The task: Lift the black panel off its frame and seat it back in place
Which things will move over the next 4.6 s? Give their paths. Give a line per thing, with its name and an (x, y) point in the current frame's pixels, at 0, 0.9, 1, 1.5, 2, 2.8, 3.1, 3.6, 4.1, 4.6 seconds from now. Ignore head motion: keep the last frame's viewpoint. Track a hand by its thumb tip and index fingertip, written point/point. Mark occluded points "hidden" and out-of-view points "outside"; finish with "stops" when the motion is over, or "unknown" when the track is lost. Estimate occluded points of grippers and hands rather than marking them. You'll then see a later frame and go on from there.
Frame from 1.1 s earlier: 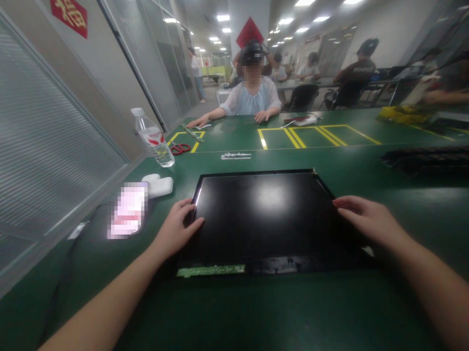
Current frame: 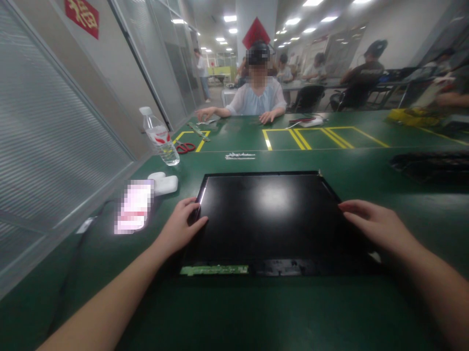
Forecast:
left hand: (205, 216)/(202, 208) (205, 216)/(203, 208) (205, 217)/(203, 208) (205, 217)/(204, 208) (199, 212)/(196, 201) (196, 208)/(201, 202) (196, 206)/(196, 194) (196, 204)/(195, 194) (206, 212)/(193, 193) (204, 209)/(200, 194)

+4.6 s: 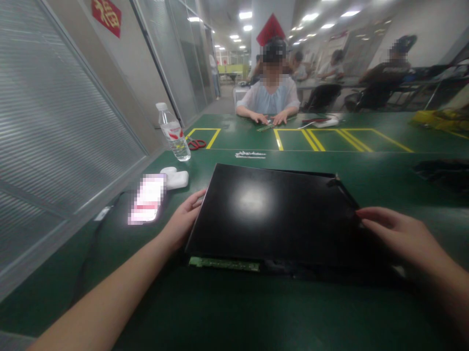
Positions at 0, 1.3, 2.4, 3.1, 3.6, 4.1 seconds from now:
left hand: (214, 205)/(210, 191) (211, 202)/(213, 188) (207, 199)/(211, 188) (214, 207)/(214, 188) stops

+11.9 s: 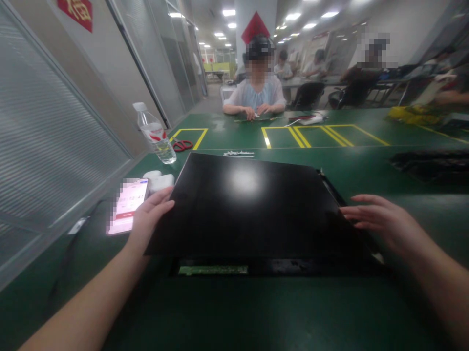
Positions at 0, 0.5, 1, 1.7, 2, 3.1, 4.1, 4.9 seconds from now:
glossy black display panel: (259, 203) (262, 205) (265, 207) (268, 208) stops
left hand: (176, 198)/(174, 189) (187, 202)/(184, 193) (188, 202)/(187, 193) (199, 207)/(195, 197) (200, 209)/(196, 199) (204, 208)/(200, 199) stops

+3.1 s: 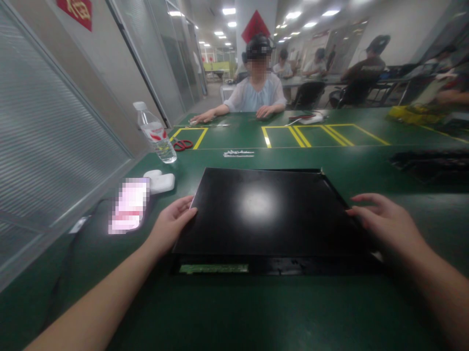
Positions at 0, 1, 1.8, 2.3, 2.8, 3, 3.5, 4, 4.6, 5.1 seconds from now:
left hand: (205, 207)/(201, 199) (205, 208)/(202, 199) (205, 209)/(202, 199) (205, 208)/(201, 199) (202, 206)/(198, 196) (198, 204)/(197, 194) (198, 210)/(199, 202) (201, 215)/(201, 205) stops

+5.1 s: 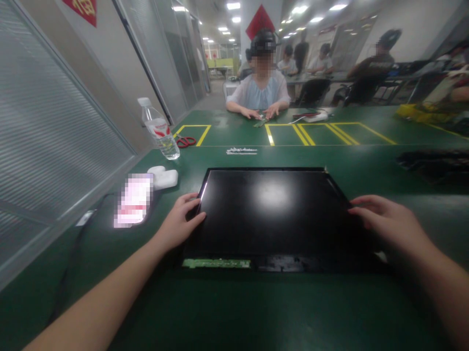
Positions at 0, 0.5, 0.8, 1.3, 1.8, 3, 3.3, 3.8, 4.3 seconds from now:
left hand: (205, 213)/(205, 204) (205, 213)/(204, 203) (205, 214)/(204, 204) (204, 214)/(209, 202) (213, 247)/(226, 223) (215, 250)/(228, 227) (216, 248)/(227, 226) (217, 234)/(227, 220) (216, 228)/(225, 215)
right hand: (349, 208)/(349, 205) (349, 209)/(350, 206) (349, 209)/(350, 206) (350, 208)/(349, 206) (336, 242)/(326, 205) (336, 248)/(322, 211) (333, 227)/(322, 207) (334, 224)/(320, 207) (336, 222)/(323, 210)

